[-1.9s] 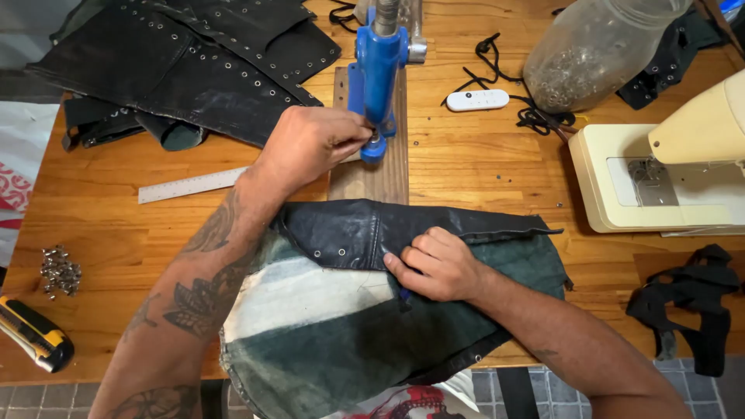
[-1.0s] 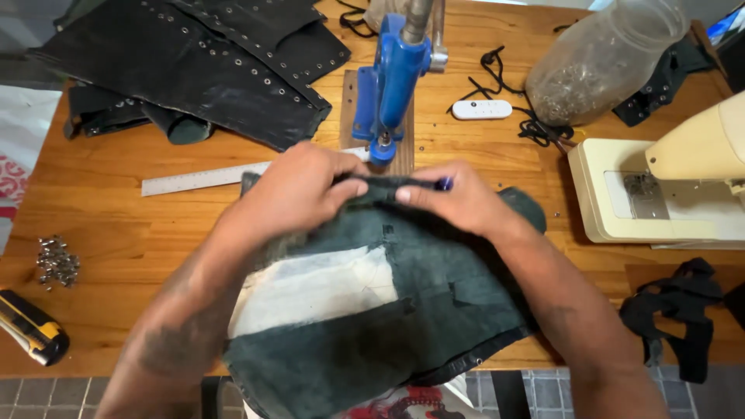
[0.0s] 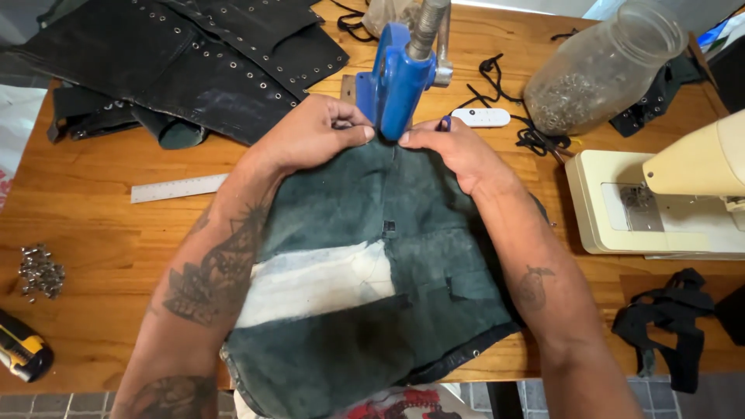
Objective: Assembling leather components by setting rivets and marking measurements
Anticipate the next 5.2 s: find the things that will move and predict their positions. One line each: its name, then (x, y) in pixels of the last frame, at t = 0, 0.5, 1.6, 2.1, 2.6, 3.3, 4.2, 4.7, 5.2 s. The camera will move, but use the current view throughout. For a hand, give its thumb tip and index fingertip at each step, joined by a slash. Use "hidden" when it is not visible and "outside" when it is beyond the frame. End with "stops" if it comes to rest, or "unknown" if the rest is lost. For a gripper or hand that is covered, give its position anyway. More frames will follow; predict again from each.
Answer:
green and black leather piece with white patch: (384, 270) (381, 274) (390, 259) (381, 261) (378, 265) (382, 266) (380, 270) (377, 312) (370, 312)
purple thread snips: (445, 123) (438, 129) hidden hidden hidden hidden (457, 128) (457, 234) (411, 257)
rivet press lever with blue grip: (445, 26) (445, 26) hidden hidden outside (492, 38) (442, 22) stops
left hand: (371, 135)/(375, 138) (369, 141)/(374, 140) (388, 155)/(384, 140) (387, 156)/(384, 134) (388, 153)/(383, 144) (389, 155)/(384, 130) (371, 160)/(362, 140) (362, 278)/(350, 281) (351, 275)/(346, 276)

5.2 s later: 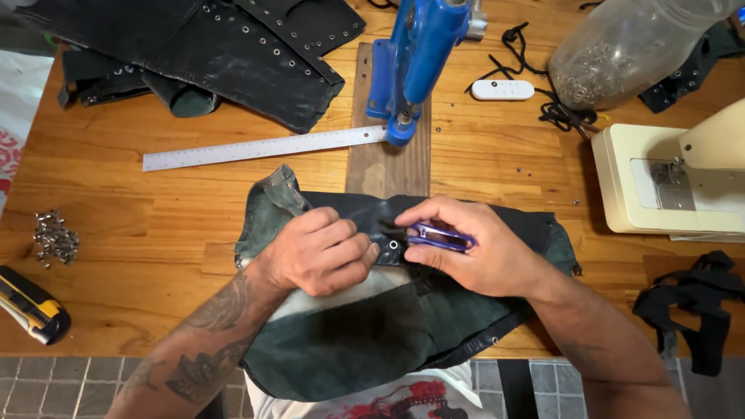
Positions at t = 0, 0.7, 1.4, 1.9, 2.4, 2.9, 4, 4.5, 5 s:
green and black leather piece with white patch: (393, 293) (394, 292) (397, 259) (397, 269) (391, 265) (394, 263) (405, 250) (413, 242) (407, 240)
purple thread snips: (438, 237) (433, 255) (445, 107) (441, 129) (445, 124) (444, 110) (455, 91) (492, 85) (577, 70)
left hand: (375, 254)/(368, 256) (375, 235)/(385, 227) (394, 125)/(392, 125) (398, 156)/(399, 153) (400, 150)/(401, 141) (402, 145)/(401, 140) (407, 118)/(412, 105) (410, 125)/(412, 107) (407, 125)/(411, 104)
right hand: (405, 247)/(401, 216) (405, 260)/(400, 223) (416, 127)/(416, 124) (408, 125)/(407, 112) (410, 118)/(411, 112) (427, 106)/(428, 107) (430, 108)/(433, 105) outside unknown

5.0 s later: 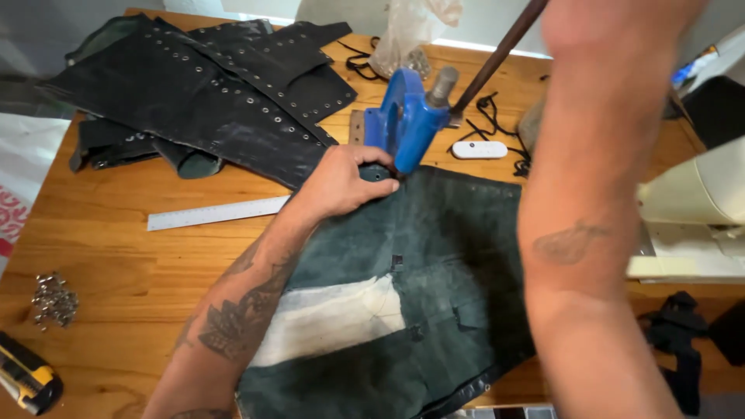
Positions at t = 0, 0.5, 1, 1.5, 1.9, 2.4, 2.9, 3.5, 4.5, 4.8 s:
green and black leather piece with white patch: (398, 291) (392, 300) (393, 304) (397, 300) (387, 333) (396, 358) (394, 353) (393, 344) stops
purple thread snips: (530, 162) (742, 177) (723, 188) (493, 210) (441, 215) (427, 326) (422, 344) (417, 344) (417, 339) (423, 338)
rivet press lever with blue grip: (468, 57) (491, 185) (490, 189) (463, 41) (451, 81) hidden hidden hidden hidden hidden
left hand: (395, 187)/(398, 168) (393, 196)/(398, 141) (394, 193)/(396, 139) (389, 194)/(385, 165) (368, 223)/(369, 206) (340, 332)/(351, 324) (319, 350)/(337, 332) (225, 364)/(233, 362) (71, 309)/(59, 309) (56, 309)/(55, 309)

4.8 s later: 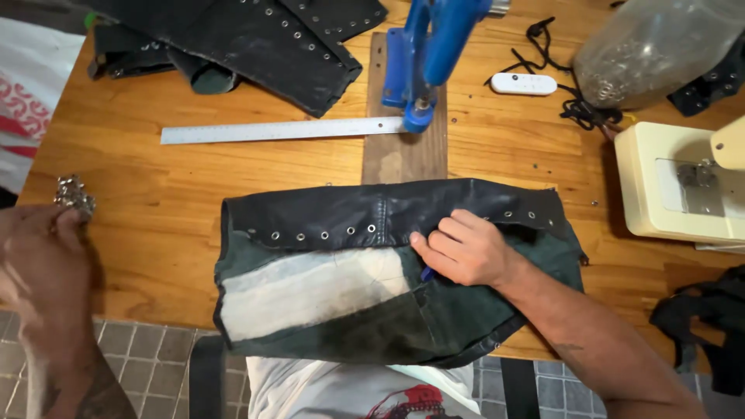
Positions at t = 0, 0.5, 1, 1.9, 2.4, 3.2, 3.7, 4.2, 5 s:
green and black leather piece with white patch: (393, 274) (397, 272) (416, 275) (419, 276) (418, 276) (403, 285) (400, 272) (396, 248) (405, 231)
purple thread snips: (427, 274) (429, 274) (435, 275) (436, 274) (437, 274) (448, 255) (473, 185) (487, 124) (508, 105)
small metal eyelet: hidden (87, 198) (228, 159) (418, 106) stops
left hand: (72, 214)/(72, 214) (134, 153)/(131, 143) (416, 89)/(411, 84) (423, 103)/(419, 88) (419, 106)/(414, 84) (389, 227)/(388, 219) (397, 189)/(410, 183) (386, 136)/(393, 135) (392, 126)/(400, 115)
right hand: (415, 233)/(422, 241) (413, 234)/(431, 246) (416, 235)/(445, 254) (418, 233)/(445, 252) (419, 231)/(446, 251) (419, 227)/(418, 212) (430, 178)/(428, 181) (446, 135)/(444, 127) (471, 118)/(465, 121)

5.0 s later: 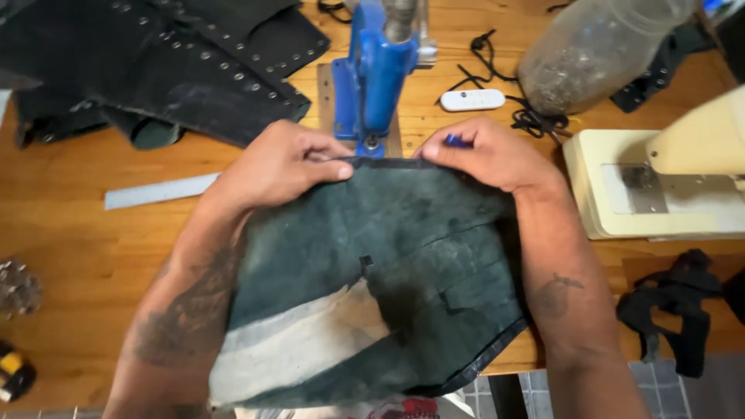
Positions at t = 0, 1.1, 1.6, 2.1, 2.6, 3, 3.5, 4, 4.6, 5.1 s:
green and black leather piece with white patch: (372, 274) (379, 313) (365, 331) (381, 324) (385, 356) (387, 353) (368, 334) outside (349, 352) (335, 347)
purple thread snips: (456, 141) (441, 341) (484, 318) (572, 213) (664, 299) (641, 270) (533, 243) (520, 382) (454, 279) (435, 284)
left hand: (347, 170)/(354, 156) (354, 326)/(355, 317) (340, 307)/(351, 296) (361, 237)/(373, 214) (357, 258)/(372, 233) (360, 262)/(374, 235) (331, 264)/(335, 246) outside outside/(390, 385) outside/(330, 399)
right hand: (423, 156)/(418, 158) (441, 316)/(430, 313) (466, 296)/(464, 289) (521, 216)/(517, 205) (582, 291)/(561, 243) (568, 270)/(547, 214) (491, 229)/(480, 221) (470, 404)/(478, 393) (420, 285)/(455, 280) (417, 301)/(435, 285)

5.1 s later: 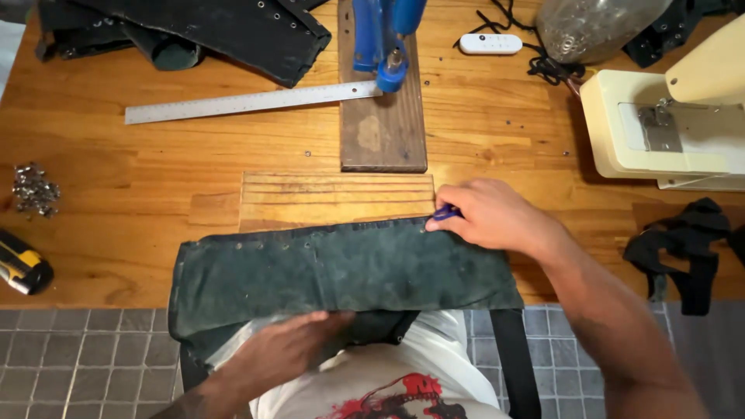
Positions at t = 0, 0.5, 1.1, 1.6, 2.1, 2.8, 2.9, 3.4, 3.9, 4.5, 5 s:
metal ruler: (254, 102) (254, 102) (254, 102) (256, 105) (312, 248) (323, 255) stops
purple thread snips: (446, 213) (460, 215) (432, 285) (435, 280) (447, 278) (448, 269) stops
left hand: (313, 349)/(338, 328) (334, 303)/(327, 250) (289, 169)/(285, 152) (266, 116)/(266, 97) (335, 256)/(354, 236) (349, 274)/(355, 249) (382, 288)/(371, 253) (404, 307)/(382, 254) (403, 306)/(387, 255) (399, 311)/(387, 254) (392, 302)/(399, 248)
right hand: (428, 228)/(446, 216) (436, 220)/(452, 213) (412, 273)/(415, 249) (416, 265)/(417, 248) (418, 272)/(448, 266) (432, 258)/(438, 242) stops

